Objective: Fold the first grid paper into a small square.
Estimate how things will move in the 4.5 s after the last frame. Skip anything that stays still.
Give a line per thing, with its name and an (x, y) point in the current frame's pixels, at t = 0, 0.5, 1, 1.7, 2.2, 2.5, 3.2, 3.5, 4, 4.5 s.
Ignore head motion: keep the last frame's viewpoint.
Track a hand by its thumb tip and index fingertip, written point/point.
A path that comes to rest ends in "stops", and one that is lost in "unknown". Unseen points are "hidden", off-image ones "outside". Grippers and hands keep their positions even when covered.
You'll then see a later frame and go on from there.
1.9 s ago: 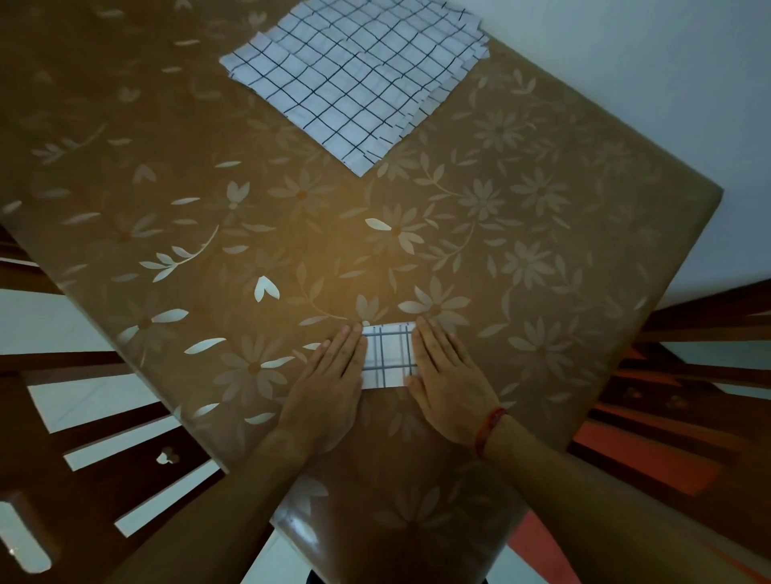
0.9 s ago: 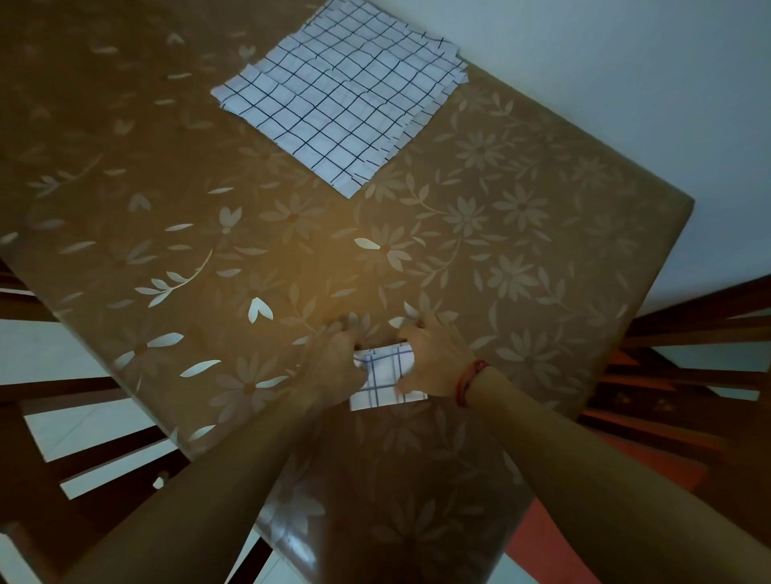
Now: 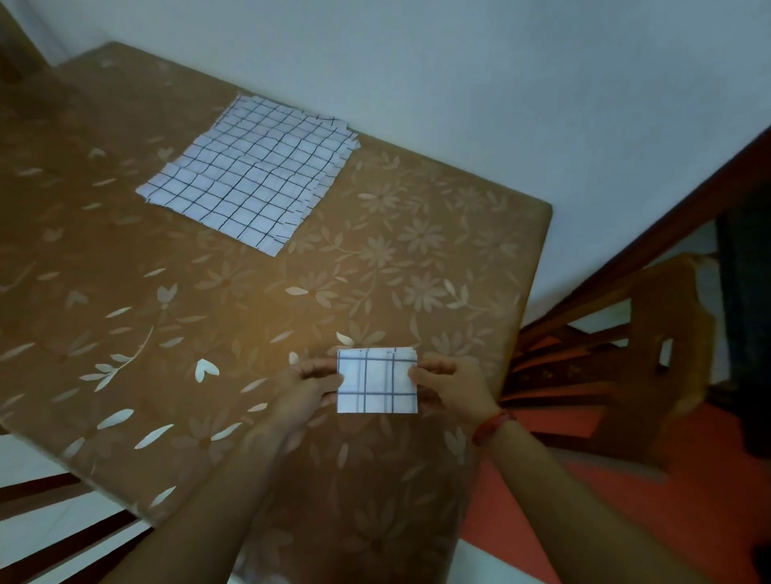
small folded grid paper: (377, 380) (437, 370) (430, 359) (429, 355) (430, 349) (431, 355) stops
left hand: (342, 379)/(345, 368) (400, 355)/(404, 346) (401, 344)/(399, 339) (399, 340)/(402, 336) (401, 351)/(409, 329) (398, 359)/(408, 334) (397, 361)/(408, 334) (394, 326)/(404, 319) (385, 337)/(395, 337) (385, 336)/(397, 336)
right hand: (408, 374)/(411, 376) (468, 376)/(468, 375) (458, 368)/(459, 371) (456, 363)/(456, 369) (425, 349)/(428, 333) (404, 356)/(412, 330) (441, 374)/(454, 350) (456, 352)/(459, 330) (477, 358)/(459, 358) (475, 353)/(460, 352)

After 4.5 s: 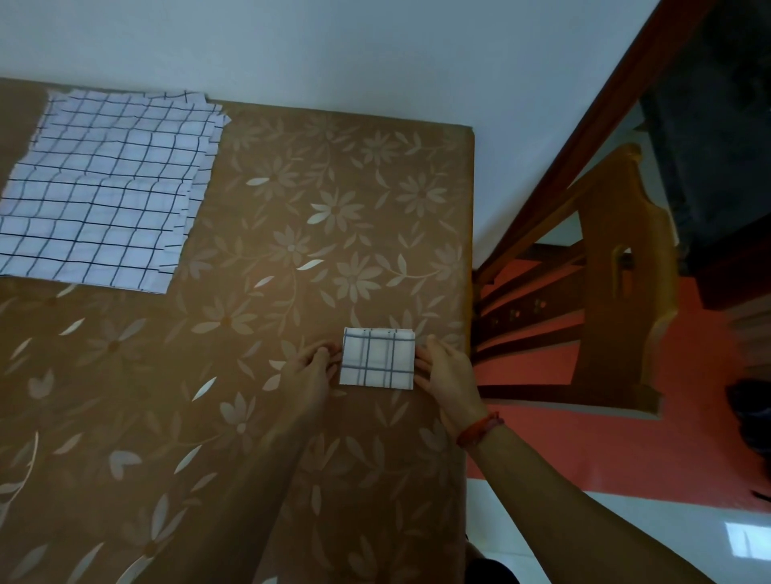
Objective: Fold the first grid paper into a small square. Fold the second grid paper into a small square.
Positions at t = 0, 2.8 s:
left hand: (322, 350)/(337, 345) outside
right hand: (426, 340)/(408, 346) (111, 551)/(86, 447)

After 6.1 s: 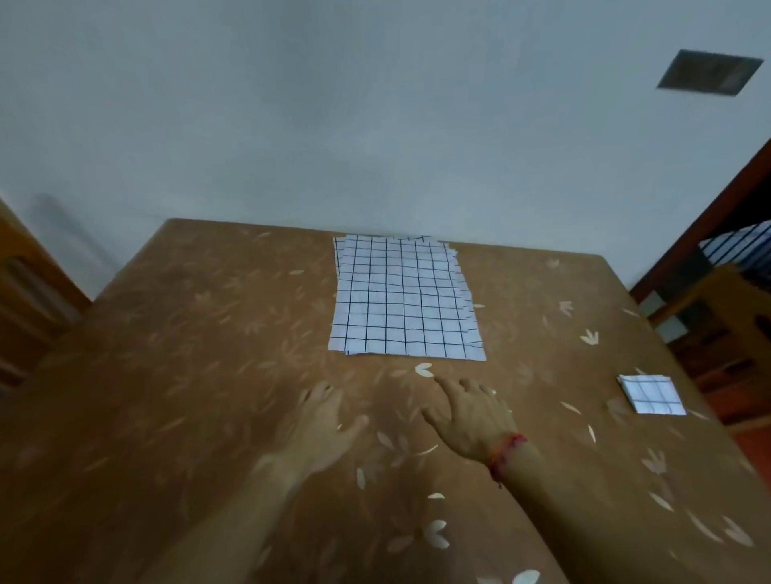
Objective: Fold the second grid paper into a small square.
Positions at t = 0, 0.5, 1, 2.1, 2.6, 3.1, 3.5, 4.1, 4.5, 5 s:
white grid paper sheet: (399, 295) (399, 295) (399, 296) (397, 342) (387, 414) (381, 445) (379, 437) (376, 432) stops

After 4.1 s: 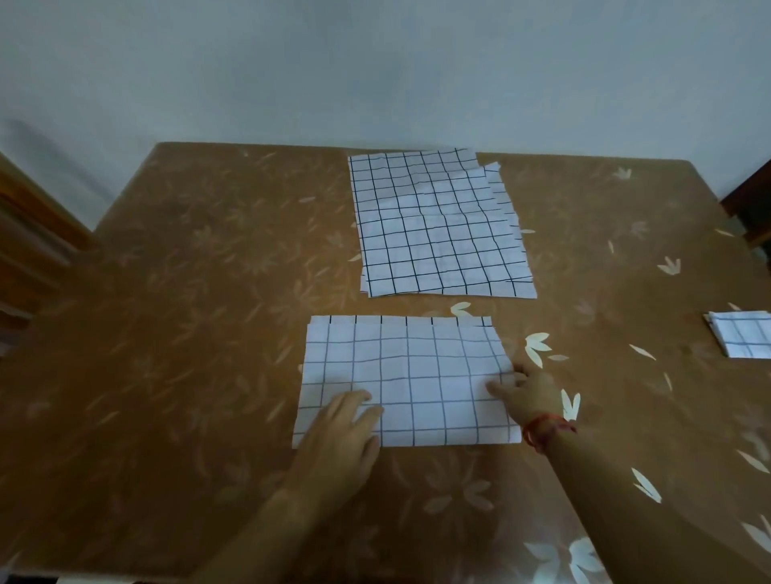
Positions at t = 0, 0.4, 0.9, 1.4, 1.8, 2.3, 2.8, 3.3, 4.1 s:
left hand: (374, 433)/(381, 409) (400, 493)/(402, 461) (397, 486)/(394, 451) (387, 490)/(384, 450) (340, 485)/(331, 434) (320, 485)/(304, 438) (404, 425)/(406, 382) (410, 417)/(416, 372) (412, 415)/(416, 372)
right hand: (489, 383)/(499, 368) (460, 418)/(473, 378) (429, 488)/(439, 448) (398, 494)/(412, 456) (433, 489)/(453, 432) (473, 479)/(503, 433) (493, 470)/(502, 436) (497, 404)/(507, 396) (482, 359)/(493, 350)

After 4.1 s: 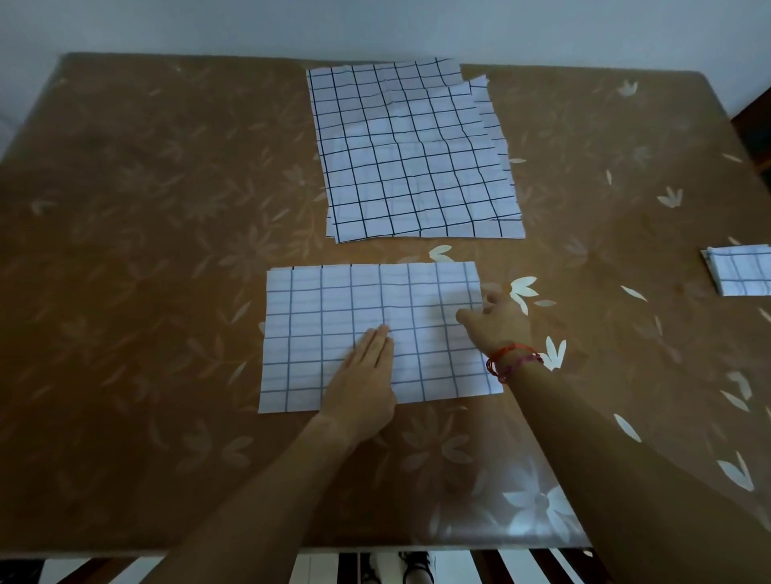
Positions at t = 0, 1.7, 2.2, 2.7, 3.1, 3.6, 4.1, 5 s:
white grid paper sheet: (377, 336) (402, 406) (385, 428) (379, 389) (381, 373) stops
left hand: (386, 373)/(390, 326) (349, 489)/(378, 431) (330, 505)/(353, 460) (312, 420)/(313, 436) (325, 414)/(313, 374) (320, 407)/(305, 366) (325, 393)/(317, 347) (319, 414)/(311, 361)

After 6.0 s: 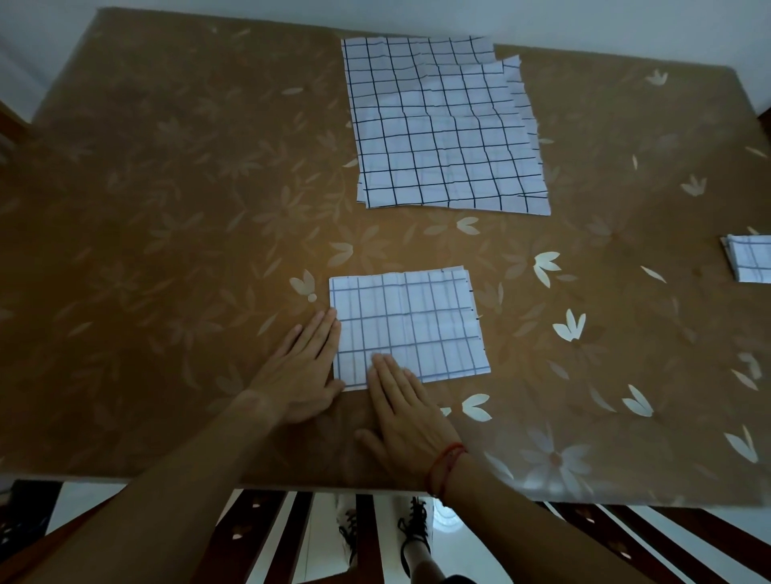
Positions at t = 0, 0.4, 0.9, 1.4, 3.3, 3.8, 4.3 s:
white grid paper sheet: (406, 329) (405, 330) (405, 329) (404, 329) (435, 353) (423, 381) (426, 351)
left hand: (347, 373)/(338, 313) (348, 373)/(339, 314) (351, 374)/(341, 308) (350, 373)/(341, 307) (373, 395)/(399, 349) (354, 423)/(373, 391) (368, 382)/(369, 373)
right hand: (356, 418)/(376, 370) (442, 410)/(475, 366) (453, 379)/(469, 342) (446, 327)/(467, 331) unknown

